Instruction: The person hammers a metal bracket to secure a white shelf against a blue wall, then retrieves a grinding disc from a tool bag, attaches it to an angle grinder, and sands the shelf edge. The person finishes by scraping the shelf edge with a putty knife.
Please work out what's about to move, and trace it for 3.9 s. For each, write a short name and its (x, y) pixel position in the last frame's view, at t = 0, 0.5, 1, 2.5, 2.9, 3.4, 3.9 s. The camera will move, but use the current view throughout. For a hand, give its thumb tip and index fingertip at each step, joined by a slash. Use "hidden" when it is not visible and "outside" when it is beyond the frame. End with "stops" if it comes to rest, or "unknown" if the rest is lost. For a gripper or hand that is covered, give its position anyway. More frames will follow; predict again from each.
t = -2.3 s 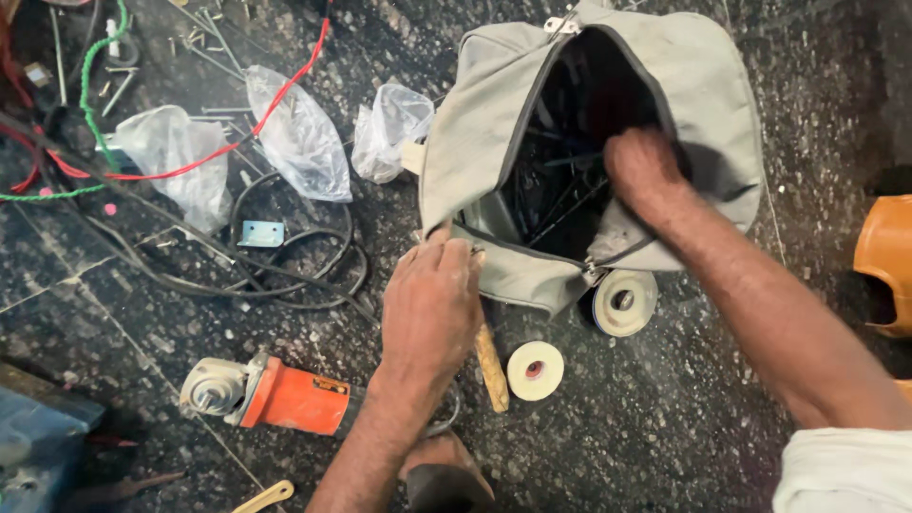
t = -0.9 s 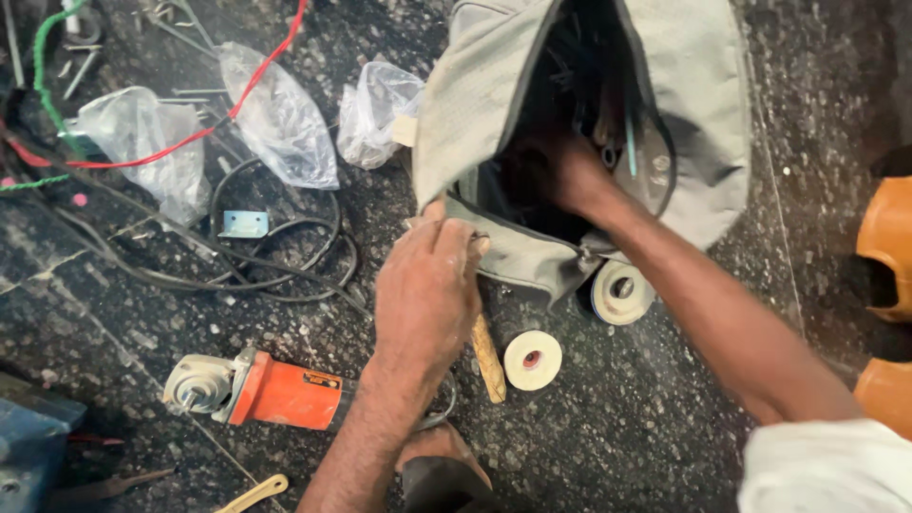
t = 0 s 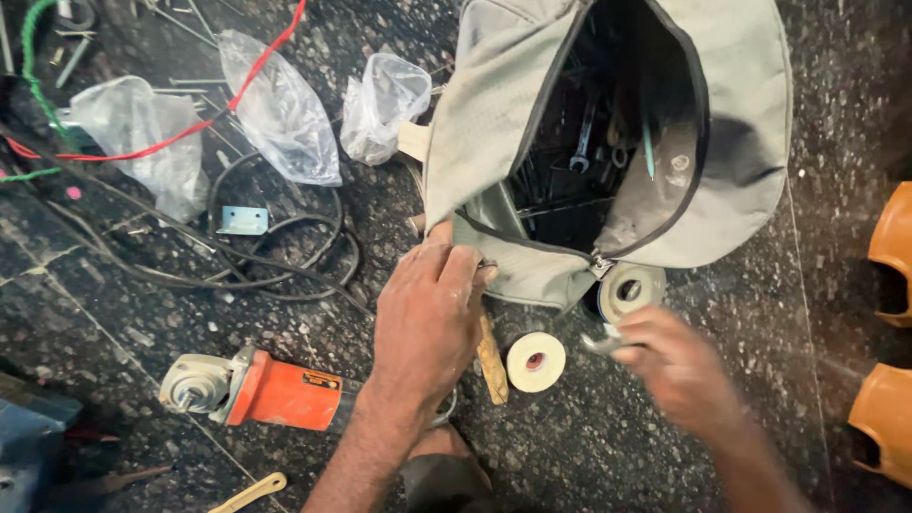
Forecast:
grey fabric tool bag: (601, 140) (603, 145) (586, 138) (618, 137) (620, 139) (621, 141) (609, 144)
metal pin spanner: (604, 342) (590, 372) stops
left hand: (489, 275)/(472, 269) (485, 281)/(473, 270) (468, 242)/(452, 230) (524, 297)/(501, 279) (519, 306)/(492, 286) (516, 297)/(491, 282) (509, 289)/(482, 276)
right hand: (630, 350)/(624, 341) (650, 274)/(635, 262) (539, 197)/(503, 178) (564, 130)/(586, 101) (571, 145)/(557, 134) (631, 83)/(635, 72) (560, 114)/(554, 82)

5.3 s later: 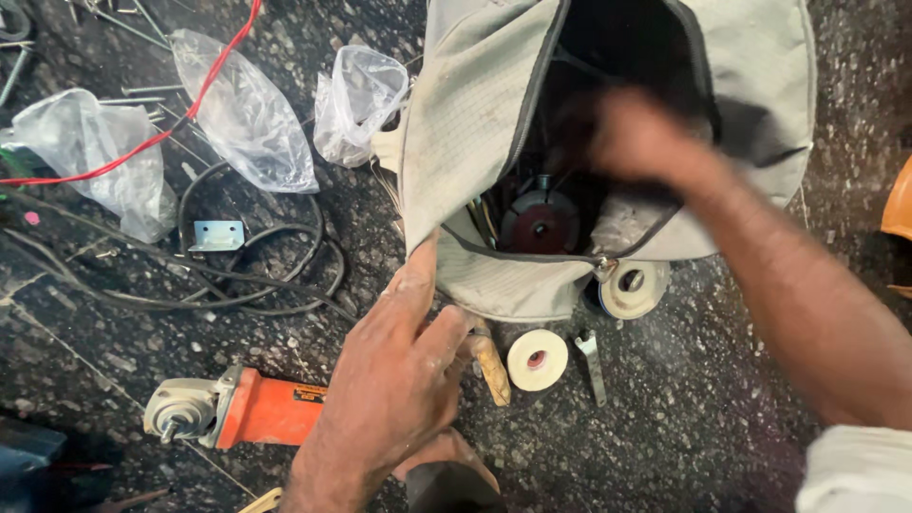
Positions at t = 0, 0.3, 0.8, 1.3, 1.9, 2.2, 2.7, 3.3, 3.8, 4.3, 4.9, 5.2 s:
grey fabric tool bag: (601, 140) (610, 141) (612, 153) (607, 156) (610, 169) (602, 181) (620, 183) (609, 180) (606, 168) (595, 157) (584, 154) (584, 154)
round metal backing flange: hidden hidden hidden hidden hidden hidden hidden hidden (552, 233) (550, 320) (523, 360) (584, 362)
red and grey segmented cutting disc: (540, 228) (553, 184) hidden hidden hidden hidden hidden hidden hidden hidden hidden hidden
left hand: (472, 345)/(455, 318) (460, 353)/(463, 331) (462, 450)/(456, 380) (455, 443)/(450, 393) (483, 407)/(487, 384) (483, 414)/(486, 390) (473, 426)/(478, 400) (469, 424)/(477, 393) (463, 409)/(459, 386) (452, 405)/(434, 389) (370, 406)/(390, 396) (260, 414)/(287, 410)
right hand: (569, 154)/(561, 124) (564, 180)/(553, 154) (577, 179)/(591, 167) (609, 153)/(611, 140) (637, 283)/(610, 272) (600, 278)/(593, 267) (629, 142)/(650, 141) (588, 247)/(589, 240) (565, 232)/(562, 212) (599, 333)/(550, 287) (555, 377)/(528, 335) (588, 366)/(579, 349)

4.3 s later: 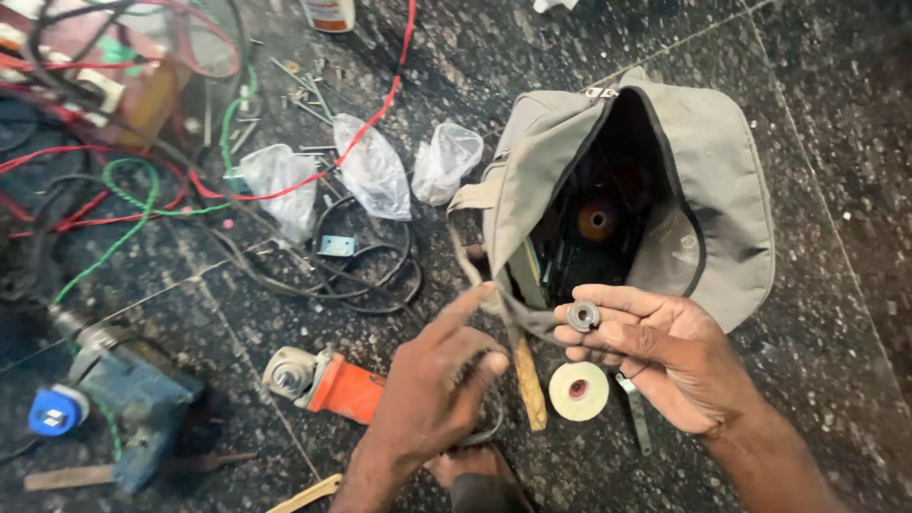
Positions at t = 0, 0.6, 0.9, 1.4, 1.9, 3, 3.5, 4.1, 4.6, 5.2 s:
grey fabric tool bag: (627, 207) (627, 181) stops
white polishing disc with red centre: (579, 390) (579, 390) (579, 390) (586, 386) (433, 364) (403, 365) (388, 367) (323, 381) (386, 389) (377, 391)
round metal backing flange: (583, 316) (559, 356) (620, 392) hidden hidden hidden hidden (433, 372) hidden hidden
left hand: (499, 363)/(486, 355) (436, 363)/(451, 363) (355, 362)/(372, 368) (541, 410)/(535, 397) (394, 366)/(411, 359) (362, 367)/(371, 357) (348, 361)/(368, 352) (275, 378)/(317, 365) (347, 380)/(361, 361) (344, 381)/(356, 362)
right hand: (621, 322)/(584, 294) (585, 360)/(565, 330) (626, 389)/(618, 376) (595, 378)/(602, 372) (470, 322)/(441, 330) (478, 304)/(425, 334) (453, 322)/(418, 336) (464, 356)/(433, 339) (473, 318)/(400, 351) (466, 320)/(399, 341)

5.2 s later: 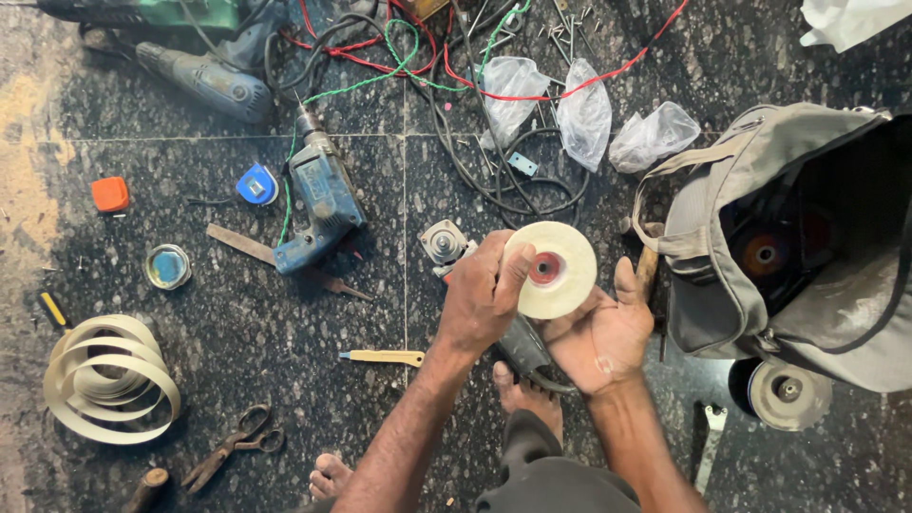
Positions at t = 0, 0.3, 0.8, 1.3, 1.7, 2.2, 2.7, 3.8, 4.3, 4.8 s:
white polishing disc with red centre: (549, 269) (543, 262) (445, 272) (388, 327) (388, 327) (388, 327) (388, 327) (388, 327) (409, 328) (434, 252)
round metal lock nut: hidden hidden hidden hidden hidden hidden hidden (417, 282) (367, 281) hidden
left hand: (528, 247)/(527, 246) (522, 241)/(521, 234) (411, 260)/(431, 254) (417, 283)/(412, 267) (446, 245)/(448, 231) (435, 236)/(449, 230) (402, 242)/(429, 242) (382, 245)/(424, 222) (302, 257)/(363, 220) (400, 263)/(410, 243)
right hand: (632, 261)/(558, 254) (622, 261)/(565, 259) (523, 267)/(487, 263) (462, 240)/(459, 241) (476, 246)/(465, 235) (492, 255)/(474, 241) (487, 258)/(470, 238) (461, 276)/(453, 257) (427, 328)/(432, 285) (471, 242)/(471, 238)

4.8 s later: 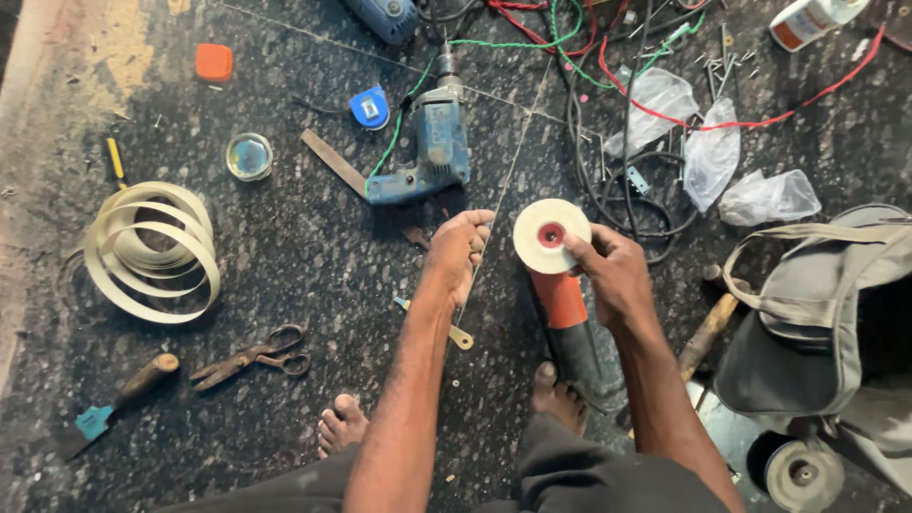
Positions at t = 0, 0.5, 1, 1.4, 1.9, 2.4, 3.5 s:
round metal lock nut: hidden hidden hidden (571, 248) (575, 252) (555, 226) (551, 228)
left hand: (477, 234)/(490, 218) (495, 231)/(511, 214) (490, 194)/(513, 203) (506, 196)/(571, 207) (569, 250)/(573, 240) (516, 220)/(514, 216) (544, 236)/(544, 230)
right hand: (572, 237)/(566, 234) (564, 231)/(563, 229) (599, 236)/(604, 223) (581, 263)/(579, 238) (578, 265)/(582, 245) (562, 245)/(562, 222) (559, 237)/(554, 230)

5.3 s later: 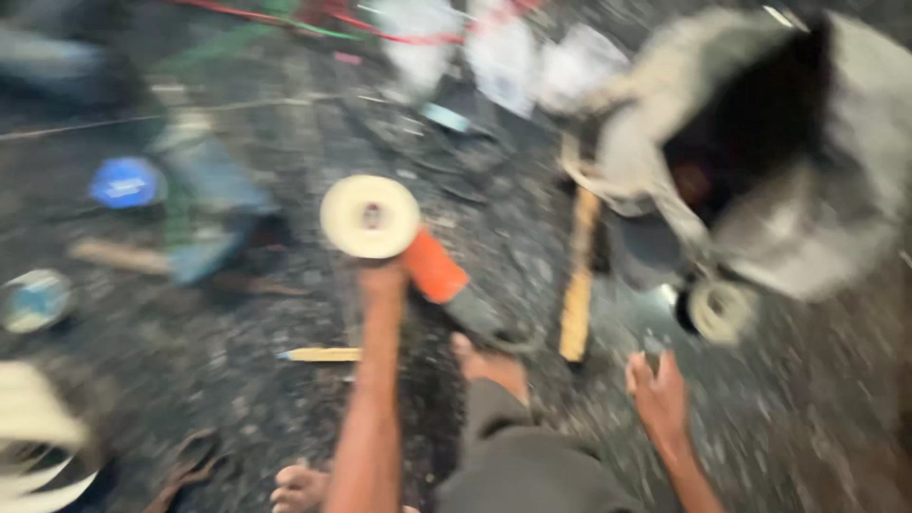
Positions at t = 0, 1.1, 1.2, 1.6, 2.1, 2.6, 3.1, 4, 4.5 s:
metal pin spanner: hidden (197, 236) (205, 232) (251, 230) (233, 244) (221, 258) (255, 220) (229, 253) (238, 268)
white polishing disc with red centre: (370, 217) (415, 209) (414, 209) (405, 205) (399, 206) (412, 212) (405, 201) (409, 203) (422, 210)
left hand: (407, 233)/(392, 209) (438, 214)/(397, 206) (439, 215)/(396, 206) (432, 216)/(388, 203) (430, 217)/(391, 205) (434, 219)/(406, 204) (432, 215)/(394, 200) (433, 218)/(398, 202) (439, 220)/(398, 201)
right hand: (629, 353)/(637, 356) (363, 207)/(359, 190) (369, 206)/(363, 192) (362, 196)/(353, 193) (349, 200)/(340, 203) (343, 200)/(334, 216) (358, 180)/(354, 189) (338, 225)/(336, 231) (364, 240)/(348, 253)

